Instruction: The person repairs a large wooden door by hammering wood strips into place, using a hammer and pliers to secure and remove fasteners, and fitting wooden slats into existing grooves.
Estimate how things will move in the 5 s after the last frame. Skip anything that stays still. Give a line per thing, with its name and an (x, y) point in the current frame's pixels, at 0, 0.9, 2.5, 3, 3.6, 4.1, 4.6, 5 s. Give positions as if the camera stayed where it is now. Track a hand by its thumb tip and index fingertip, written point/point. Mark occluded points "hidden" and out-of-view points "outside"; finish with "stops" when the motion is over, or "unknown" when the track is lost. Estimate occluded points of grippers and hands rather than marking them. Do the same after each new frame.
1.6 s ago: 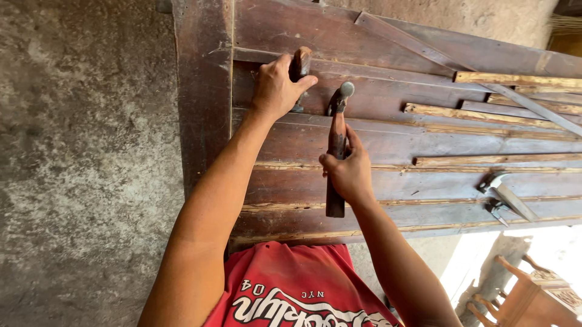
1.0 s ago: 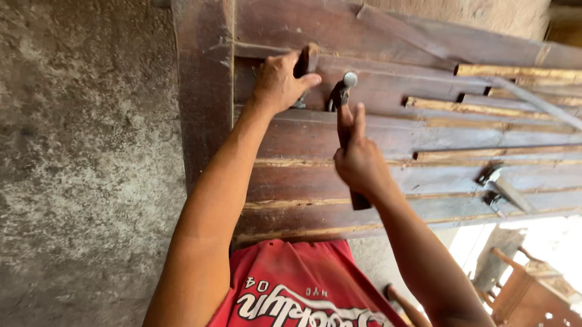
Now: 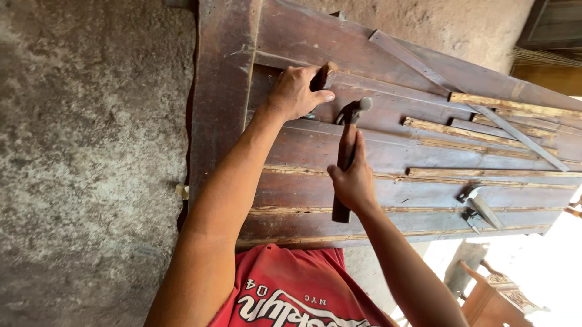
dark-handled claw hammer: (346, 156) (328, 154) (354, 152) (358, 201) (321, 296) (304, 295) (286, 285) (299, 314)
short wooden-handled chisel: (321, 85) (321, 87) (310, 88) (321, 196) hidden hidden hidden hidden
short thin wooden strip, dark on one side: (333, 130) (333, 130) (333, 130) (333, 130) (333, 130) (325, 187) (330, 205) (347, 214)
left hand: (331, 95)/(319, 84) (336, 94)/(325, 76) (330, 97)/(322, 77) (315, 203)/(323, 185) unknown
right hand: (333, 165)/(364, 125) (313, 166)/(347, 129) (346, 169)/(339, 127) (348, 216)/(370, 180) outside/(329, 292) (285, 326)/(311, 296) (271, 309)/(298, 280) (278, 320)/(315, 305)

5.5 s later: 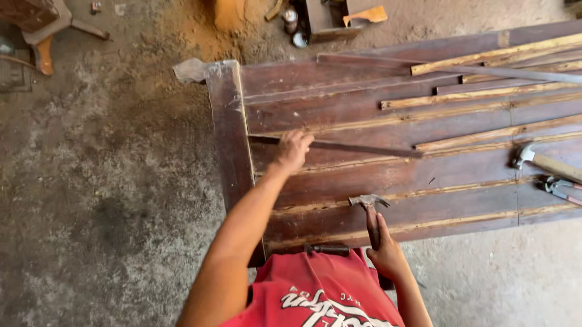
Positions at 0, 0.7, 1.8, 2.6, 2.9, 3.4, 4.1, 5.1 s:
dark-handled claw hammer: (374, 232) (316, 258) outside outside outside outside outside outside
short thin wooden strip, dark on one side: (336, 147) (271, 154) (371, 194) hidden hidden hidden (502, 144) (465, 163)
orange-handled pincers: (563, 189) (563, 189) (563, 189) (563, 189) (563, 189) (563, 189) (563, 189) outside
left hand: (308, 141)/(314, 138) (258, 166)/(256, 160) (381, 222)/(377, 213) (511, 227)/(502, 219) (528, 220)/(519, 213) (541, 204)/(532, 197) (493, 171)/(484, 166) (465, 167)/(461, 159)
right hand: (373, 251)/(383, 214) (312, 282)/(323, 247) outside/(459, 313) outside outside outside outside (538, 190)/(529, 177)

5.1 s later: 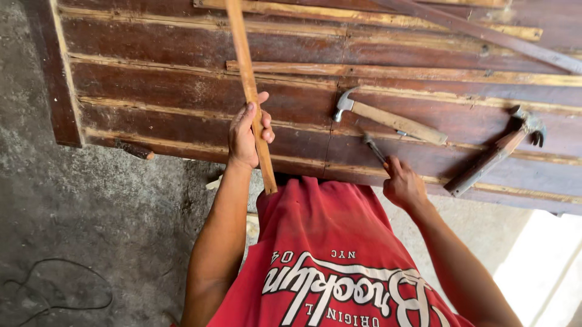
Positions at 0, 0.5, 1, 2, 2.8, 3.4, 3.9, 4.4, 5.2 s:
short thin wooden strip, dark on one side: (252, 95) (281, 62) (310, 86) (292, 122) (303, 112) stops
orange-handled pincers: (379, 154) (363, 169) (401, 147) (483, 142) (251, 57) (245, 63) (231, 77) (278, 69) (322, 103)
left hand: (249, 101)/(267, 93) (288, 108)/(297, 93) (289, 162)/(296, 147) (247, 131)/(250, 118) (161, 77)/(139, 66) (170, 87)/(148, 69) (160, 90)/(136, 75) (166, 85)/(140, 67) (219, 78)/(229, 73)
right hand: (385, 178)/(384, 160) (384, 202)/(371, 185) (404, 187)/(401, 177) (447, 163)/(458, 150) (201, 57)/(210, 59) (186, 66)/(186, 65) (204, 45)/(197, 36) (247, 89)/(233, 74) (270, 121)/(260, 99)

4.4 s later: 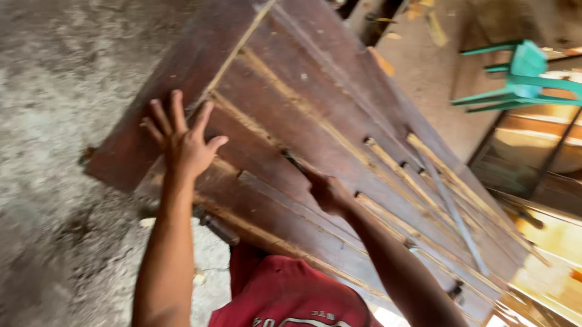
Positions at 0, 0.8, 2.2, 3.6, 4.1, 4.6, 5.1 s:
short wooden-handled chisel: (218, 227) (218, 227) (218, 227) (218, 227) (218, 227) (218, 227) (267, 250)
orange-handled pincers: (298, 164) (344, 229) (307, 110) (327, 140) (306, 111) (306, 104) (345, 132)
left hand: (226, 142)/(209, 106) (319, 198)/(324, 195) (180, 87)/(183, 88) (173, 85)/(174, 80) (183, 86)/(183, 86) (185, 95)/(186, 93) (260, 237)/(264, 226)
right hand: (312, 201)/(302, 178) (346, 258)/(340, 232) (332, 122)/(311, 111) (344, 157)/(335, 137) (322, 122)/(312, 113) (321, 117)/(330, 121) (368, 142)/(364, 142)

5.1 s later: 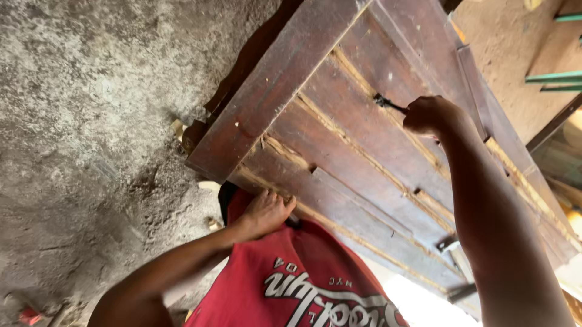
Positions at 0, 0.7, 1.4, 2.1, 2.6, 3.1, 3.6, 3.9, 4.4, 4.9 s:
short wooden-handled chisel: (290, 219) (341, 166) (312, 165) stops
orange-handled pincers: (393, 106) (382, 107) (376, 124) (397, 156) (371, 136) (367, 77) (364, 81) (361, 133) (348, 50) (345, 38)
left hand: (285, 206)/(289, 195) (336, 162)/(337, 152) (398, 122)/(404, 133) (407, 163)/(404, 171) (305, 77)/(304, 45) (315, 60)/(319, 25) (312, 62)/(318, 25) (314, 68)/(321, 32) (308, 46)/(310, 7) (308, 49)/(311, 14)
right hand: (419, 122)/(412, 120) (406, 119)/(392, 114) (393, 147)/(398, 154) (398, 182)/(394, 165) (370, 161)/(367, 145) (383, 102)/(374, 86) (370, 107)/(366, 78) (360, 152)/(365, 135) (356, 76)/(356, 50) (348, 45)/(348, 43)

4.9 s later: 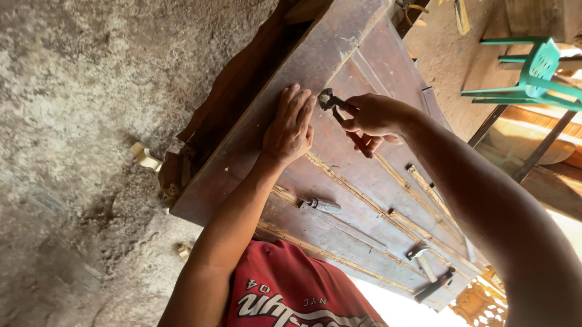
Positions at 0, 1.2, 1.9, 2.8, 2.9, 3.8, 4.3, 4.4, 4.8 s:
orange-handled pincers: (343, 118) (335, 116) (339, 120) (340, 121) (339, 124) (341, 118) (340, 112) (340, 110) (338, 107)
left hand: (307, 123)/(311, 96) (326, 131)/(314, 110) (298, 122)/(306, 100) (303, 122)/(312, 89) (302, 125)/(313, 93) (294, 139)/(285, 108) (294, 135)/(290, 110) stops
right hand: (346, 126)/(345, 121) (338, 128)/(327, 111) (355, 149)/(335, 115) (355, 147)/(338, 113) (350, 157)/(338, 130) (356, 140)/(348, 129) (357, 124)/(345, 115) (358, 124)/(348, 117) (354, 112)/(362, 107)

